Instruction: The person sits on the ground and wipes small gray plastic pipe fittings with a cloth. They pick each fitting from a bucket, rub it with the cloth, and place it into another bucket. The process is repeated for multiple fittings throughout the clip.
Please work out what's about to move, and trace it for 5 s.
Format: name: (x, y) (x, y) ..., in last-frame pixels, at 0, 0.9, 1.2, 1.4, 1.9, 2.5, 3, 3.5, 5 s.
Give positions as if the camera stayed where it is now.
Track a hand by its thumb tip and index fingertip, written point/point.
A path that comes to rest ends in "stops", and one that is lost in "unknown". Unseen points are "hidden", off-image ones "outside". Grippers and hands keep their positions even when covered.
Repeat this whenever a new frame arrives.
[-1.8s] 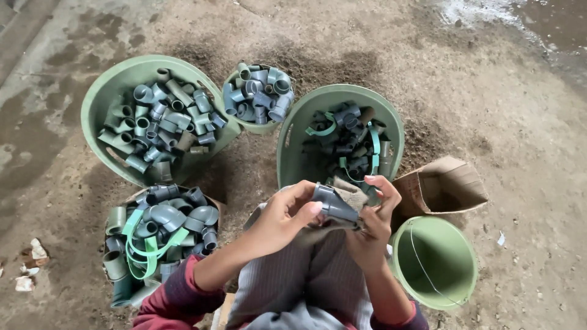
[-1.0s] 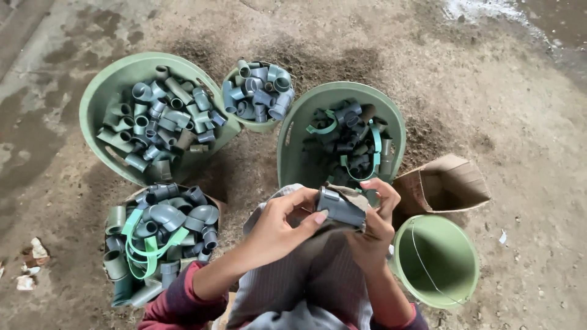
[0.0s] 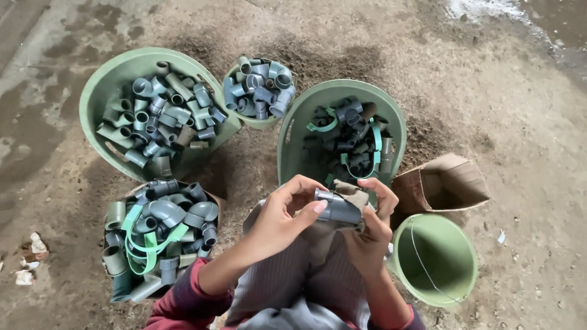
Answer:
gray-brown cloth: (343, 211) (341, 211) (326, 195) (312, 218) (306, 208) (317, 211) (336, 209) (342, 206) (343, 218)
blue-gray pipe adapter: (338, 208) (287, 177) (305, 193) (292, 188) (299, 192) (306, 196) (318, 194) (322, 194) (324, 200)
left hand: (323, 204)/(326, 194) (262, 175)/(298, 157) (296, 201)/(314, 177) (284, 204)/(302, 173) (283, 189)/(303, 170) (298, 181)/(307, 189) (311, 200)/(312, 179) (324, 212)/(316, 178) (325, 202)/(327, 202)
right hand: (341, 214)/(349, 218) (362, 209)/(347, 210) (317, 223)/(316, 202) (320, 237)/(313, 230) (304, 222)/(310, 187) (312, 208)/(328, 187) (329, 208)/(352, 189) (337, 204)/(361, 186) (338, 216)/(355, 205)

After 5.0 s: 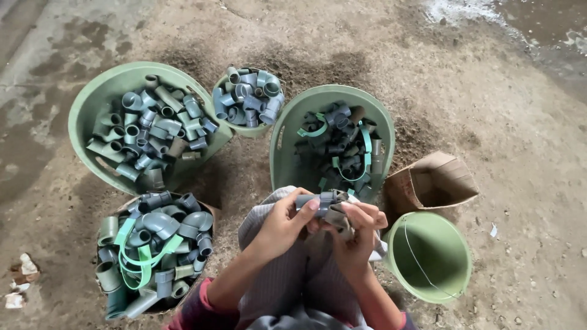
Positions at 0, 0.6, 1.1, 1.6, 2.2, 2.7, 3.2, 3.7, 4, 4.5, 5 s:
gray-brown cloth: (337, 219) (344, 214) (345, 219) (341, 223) (369, 202) (347, 209) (332, 212) (327, 206) (330, 204) (331, 203) (336, 222)
blue-gray pipe adapter: (317, 203) (323, 201) (328, 206) (330, 200) (312, 202) (310, 206) (302, 208) (303, 212) (305, 209) (307, 212) (314, 224)
left hand: (318, 204)/(320, 205) (311, 202)/(318, 189) (322, 215)/(325, 205) (320, 210)/(318, 184) (305, 217)/(301, 194) (300, 215)/(298, 195) (309, 219)/(293, 208) (313, 217)/(296, 207) (313, 217)/(298, 207) (315, 220)/(299, 208) (306, 216)/(308, 213)
right hand: (331, 218)/(348, 206) (340, 220)/(355, 202) (341, 215)/(349, 189) (338, 215)/(358, 186) (391, 218)/(390, 194) (381, 188)/(361, 185) (332, 221)/(345, 199) (328, 216)/(343, 192) (329, 214)/(338, 198) (331, 209)/(339, 192) (337, 233)/(347, 221)

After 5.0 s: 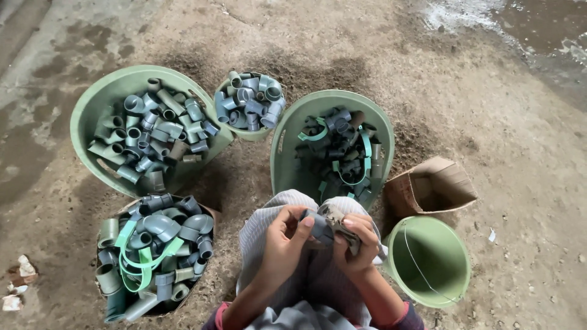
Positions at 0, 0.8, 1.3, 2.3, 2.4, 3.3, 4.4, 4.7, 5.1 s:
gray-brown cloth: (339, 225) (327, 226) (323, 230) (326, 214) (322, 207) (328, 228) (189, 220) (195, 247) (195, 243)
blue-gray pipe adapter: (317, 226) (312, 225) (308, 233) (315, 228) (315, 228) (307, 204) (170, 231) (186, 264) (174, 259)
left hand: (309, 218)/(311, 215) (299, 203)/(323, 199) (284, 212)/(312, 213) (303, 202)/(316, 191) (307, 205)/(321, 194) (289, 181)/(324, 172) (159, 245)/(144, 234) (180, 273)/(168, 266) (169, 271)/(151, 266)
right hand: (340, 235)/(350, 223) (332, 241)/(334, 232) (344, 233)/(332, 228) (337, 231)/(339, 218) (329, 226)/(321, 215) (334, 219)/(327, 215) (177, 236)/(186, 215) (190, 257)/(196, 239) (206, 248)/(197, 234)

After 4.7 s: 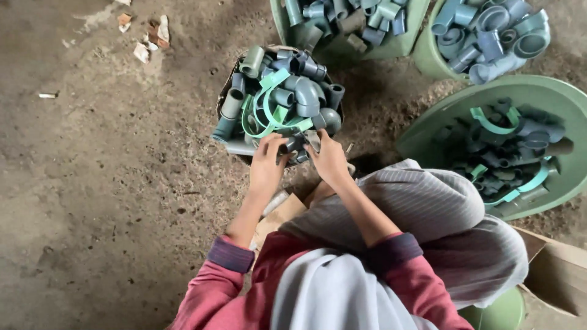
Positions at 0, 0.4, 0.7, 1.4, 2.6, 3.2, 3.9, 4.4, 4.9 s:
gray-brown cloth: (313, 140) (322, 141) (461, 156) (459, 179) outside outside (550, 208) (548, 232) (547, 241)
green-gray pipe coupling: hidden hidden hidden hidden hidden hidden (566, 220) (572, 239) (555, 228)
left hand: (290, 153)/(287, 140) (287, 146)/(279, 131) (333, 145)/(340, 133) (472, 150)/(479, 130) (563, 207)/(575, 183) (559, 197)/(567, 193) (565, 210)/outside (572, 224)/outside (560, 198)/outside
right hand: (306, 146)/(317, 133) (329, 154)/(329, 133) (526, 152)/(513, 136) (480, 163)/(493, 156) (586, 227)/outside (564, 239)/outside (527, 231)/(536, 220) (535, 255)/(540, 237) (554, 246)/(554, 228)

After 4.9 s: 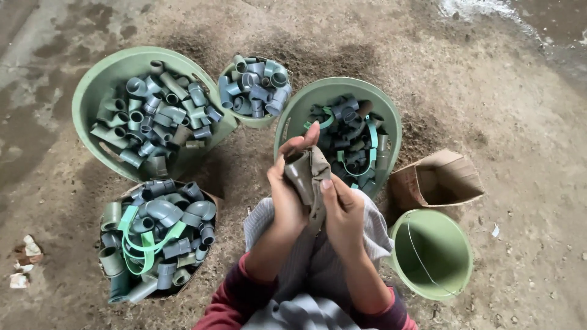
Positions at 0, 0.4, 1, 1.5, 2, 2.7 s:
gray-brown cloth: (318, 183) (322, 189) (337, 191) (335, 203) (327, 204) (330, 209)
green-gray pipe coupling: (300, 176) (303, 179) (320, 184) (317, 185) (319, 190) (316, 195)
left hand: (285, 159)/(300, 143) (299, 165)/(307, 142) (317, 168)/(326, 141) (301, 155)/(328, 142) (309, 162)/(334, 147) (281, 175)/(321, 146)
right hand: (322, 183)/(316, 173) (329, 187)/(325, 176) (344, 189)/(337, 180) (347, 208)/(344, 216) (338, 232)/(322, 213) (342, 232)/(332, 220)

